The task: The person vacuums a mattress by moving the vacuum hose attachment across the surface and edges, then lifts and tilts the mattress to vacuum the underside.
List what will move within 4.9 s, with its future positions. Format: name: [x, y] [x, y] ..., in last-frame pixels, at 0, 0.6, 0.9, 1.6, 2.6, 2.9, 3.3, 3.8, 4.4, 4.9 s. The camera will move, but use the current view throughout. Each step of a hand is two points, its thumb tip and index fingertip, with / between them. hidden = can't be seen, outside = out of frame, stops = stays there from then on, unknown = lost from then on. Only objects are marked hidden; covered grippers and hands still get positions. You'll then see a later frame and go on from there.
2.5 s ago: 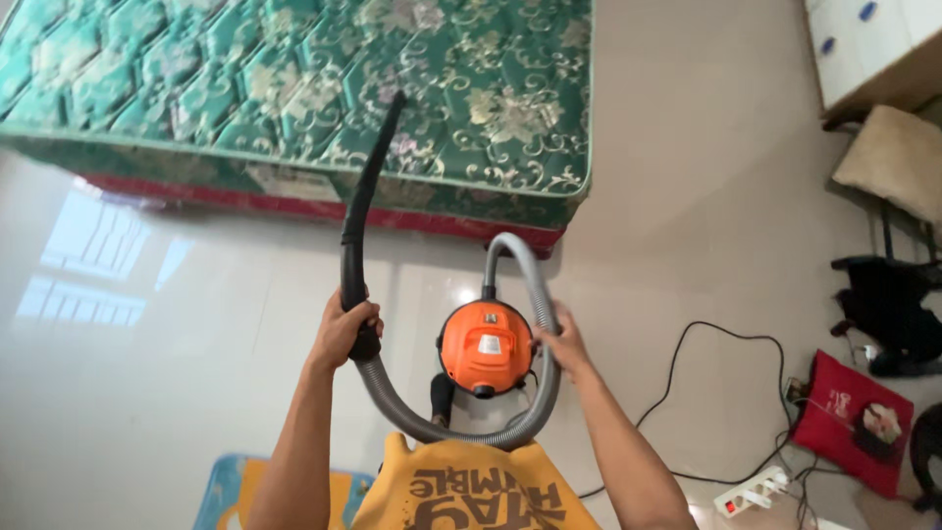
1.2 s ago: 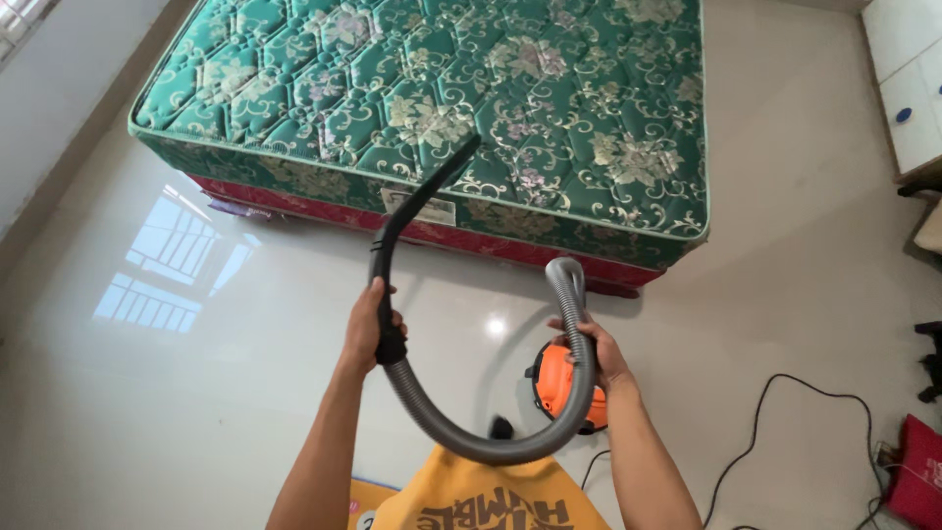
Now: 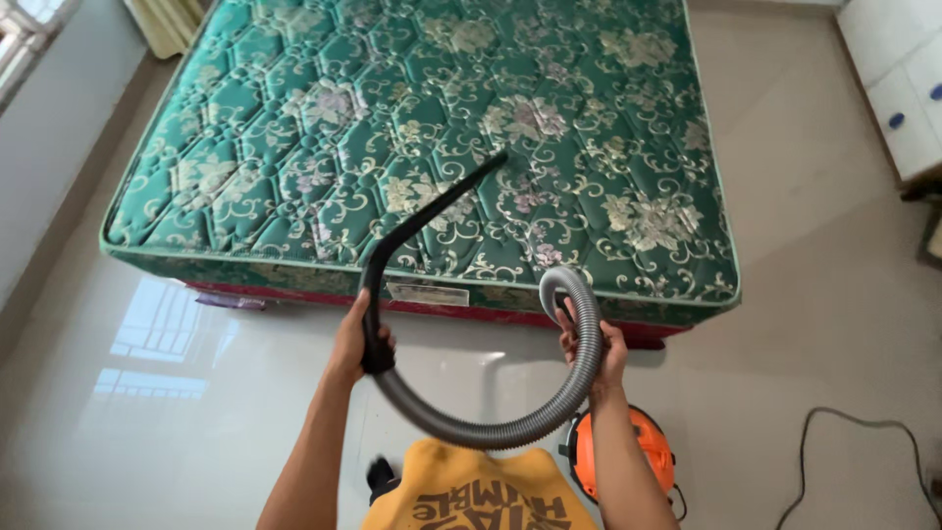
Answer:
grey vacuum hose with black nozzle: [449, 430] [417, 361] [344, 369] [408, 329] [396, 351] [367, 355] [430, 351] [417, 368] [454, 347] [443, 351]
left hand: [360, 292]/[376, 313] [387, 231]/[398, 248] [312, 246]/[326, 266] [397, 193]/[406, 212] [398, 214]/[410, 235] [372, 221]/[388, 246] [472, 200]/[477, 222] [486, 269]/[481, 263] [581, 268]/[572, 251] [558, 301]/[555, 278]
right hand: [606, 320]/[578, 301] [596, 337]/[574, 326] [539, 323]/[539, 310] [556, 363]/[558, 360] [556, 388]/[541, 385] [535, 380]/[525, 380] [548, 420]/[562, 412] [561, 440]/[584, 439] [579, 397]/[606, 401] [624, 375]/[629, 360]

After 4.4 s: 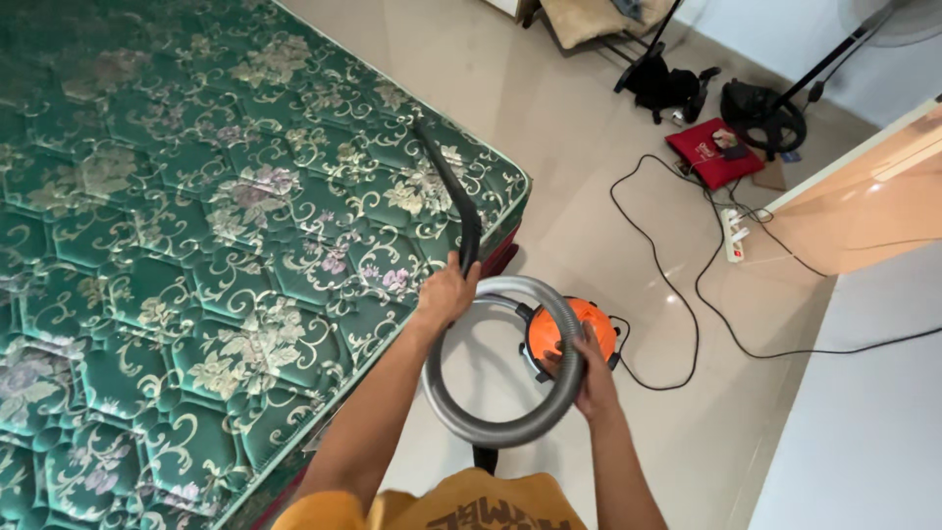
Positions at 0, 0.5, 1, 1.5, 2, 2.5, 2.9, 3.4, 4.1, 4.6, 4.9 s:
grey vacuum hose with black nozzle: [464, 424] [468, 439] [477, 357] [451, 392] [453, 452] [451, 473] [432, 510] outside outside [481, 527] outside
left hand: [477, 263]/[452, 257] [500, 303]/[474, 291] [443, 198]/[432, 200] [349, 267]/[371, 270] [367, 316]/[393, 322] [369, 325]/[396, 332] [353, 368]/[375, 374] [318, 445]/[338, 457] [329, 423]/[352, 425] [376, 386]/[397, 393] [394, 429]/[404, 437]
right hand: [579, 344]/[586, 324] [586, 298]/[572, 285] [591, 303]/[586, 290] [583, 299]/[579, 283] [594, 354]/[600, 337] [605, 387]/[608, 366] [591, 403]/[594, 384] [561, 433]/[570, 407] [602, 423]/[591, 401] [601, 437]/[597, 419] [629, 451]/[630, 424]

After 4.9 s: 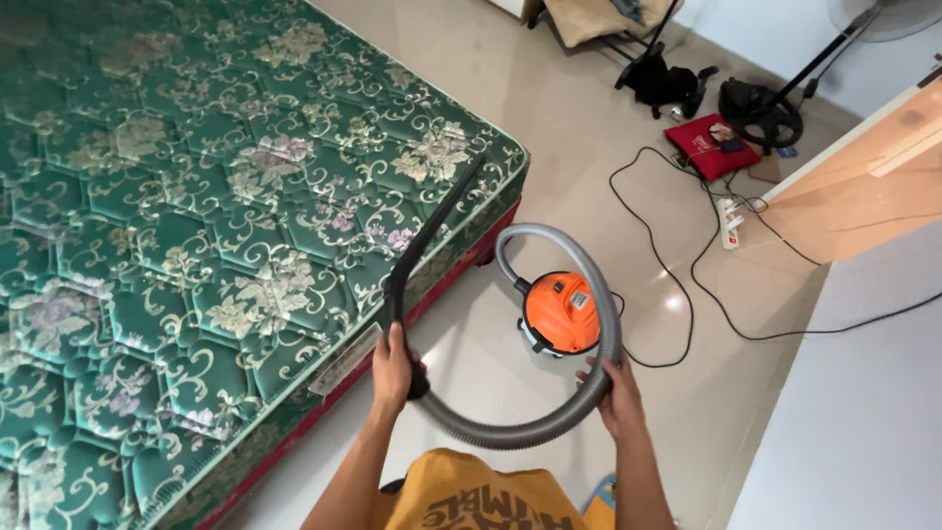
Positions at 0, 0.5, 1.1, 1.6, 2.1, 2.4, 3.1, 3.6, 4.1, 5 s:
grey vacuum hose with black nozzle: [471, 433] [477, 459] outside [410, 475] outside [402, 520] outside [394, 521] [384, 529] outside
left hand: [395, 325]/[404, 338] [432, 331]/[409, 331] [386, 402]/[363, 379] [415, 302]/[393, 295] [381, 388]/[361, 369] [377, 359]/[369, 359] [248, 485]/[254, 493] [335, 369]/[334, 375] [325, 385]/[317, 394] [300, 427]/[298, 441]
right hand: [605, 363]/[609, 346] [577, 386]/[580, 380] [514, 429]/[514, 428] [510, 449]/[522, 439] [528, 445]/[528, 445] [529, 434]/[527, 431] [484, 431]/[480, 428] [531, 431]/[540, 410] [500, 421]/[525, 392] [503, 424]/[498, 423]

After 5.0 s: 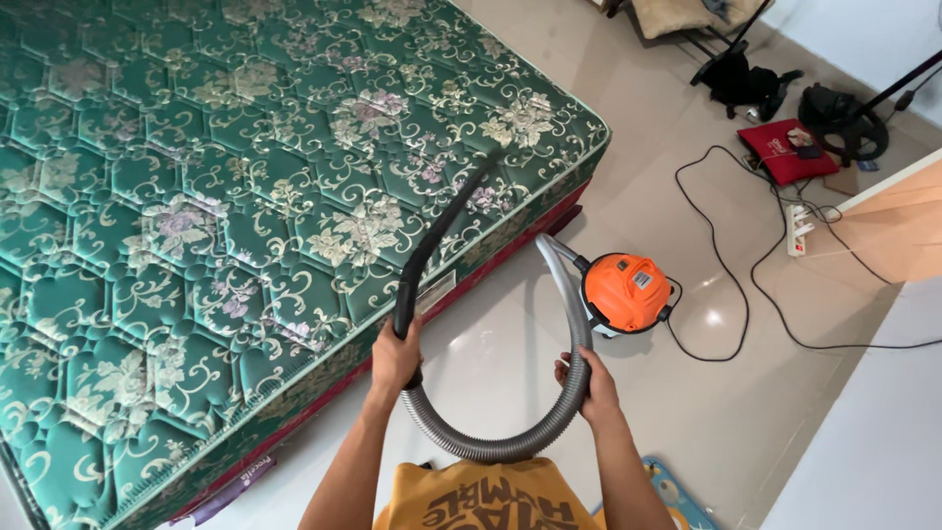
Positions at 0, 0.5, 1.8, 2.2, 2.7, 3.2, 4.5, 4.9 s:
grey vacuum hose with black nozzle: [456, 443] [429, 470] [444, 444] [445, 445] [450, 443] [483, 354] [532, 313] [487, 261]
left hand: [420, 316]/[413, 332] [399, 346]/[388, 359] [396, 296]/[399, 312] [394, 311]/[400, 322] [434, 305]/[425, 315] [422, 216]/[421, 233] [508, 163]/[486, 177] [439, 121]/[433, 141]
right hand: [583, 350]/[576, 352] [563, 376]/[556, 381] [573, 402]/[578, 390] [574, 393]/[579, 387] [562, 388]/[565, 383] [630, 334]/[608, 331] [647, 270]/[629, 283] [620, 239]/[600, 246]

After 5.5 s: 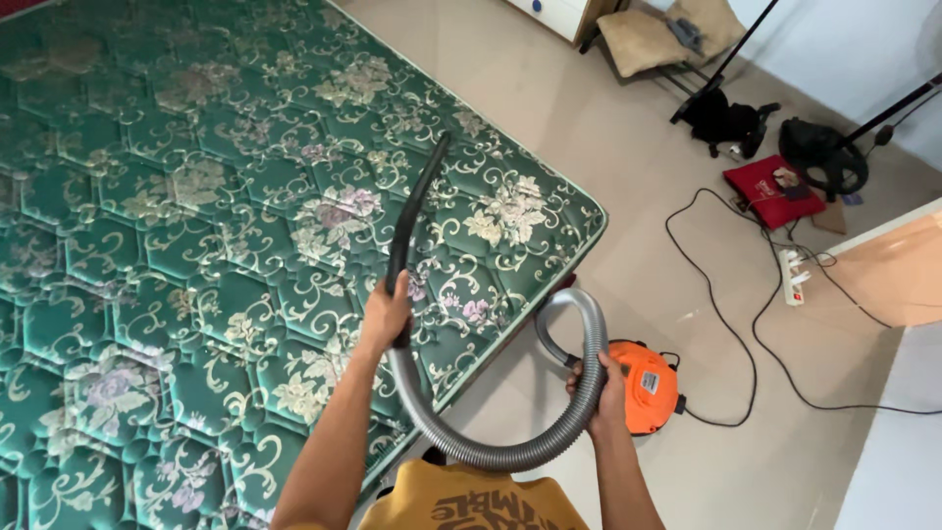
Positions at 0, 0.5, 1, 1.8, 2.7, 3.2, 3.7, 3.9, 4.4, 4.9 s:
grey vacuum hose with black nozzle: [453, 443] [434, 396] [411, 410] [394, 399] [390, 379] [374, 415] [369, 377] [371, 406] [370, 372] [378, 454]
left hand: [404, 274]/[398, 287] [386, 242]/[375, 257] [361, 288]/[346, 281] [341, 263]/[333, 262] [335, 276]/[332, 278] [329, 287]/[305, 296] [305, 218]/[310, 234] [306, 252]/[304, 267] [297, 208]/[301, 226] [314, 334]/[318, 345]
right hand: [604, 353]/[585, 361] [586, 351]/[572, 345] [555, 342]/[544, 340] [541, 355]/[532, 352] [515, 255]/[483, 263] [511, 273]/[497, 276] [515, 284]/[488, 296] [516, 285]/[498, 288] [517, 303]/[489, 309] [518, 299]/[496, 306]

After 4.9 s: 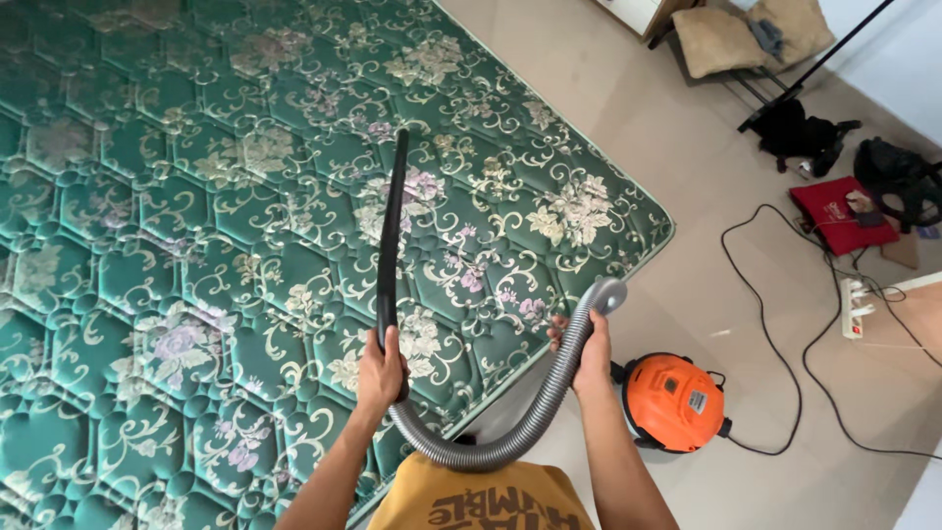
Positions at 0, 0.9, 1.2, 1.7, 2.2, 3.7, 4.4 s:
grey vacuum hose with black nozzle: [446, 453] [453, 444] [456, 437] [465, 402] [465, 414] [480, 421] [488, 461]
left hand: [392, 326]/[392, 337] [409, 303]/[397, 309] [414, 289]/[407, 298] [435, 234]/[427, 246] [439, 282]/[418, 284] [459, 288]/[447, 280] [465, 327]/[450, 320]
right hand: [595, 311]/[570, 315] [602, 321]/[577, 329] [617, 326]/[594, 328] [620, 328]/[598, 330] [619, 331]/[604, 335] [595, 347]/[628, 336] [610, 379]/[639, 366]

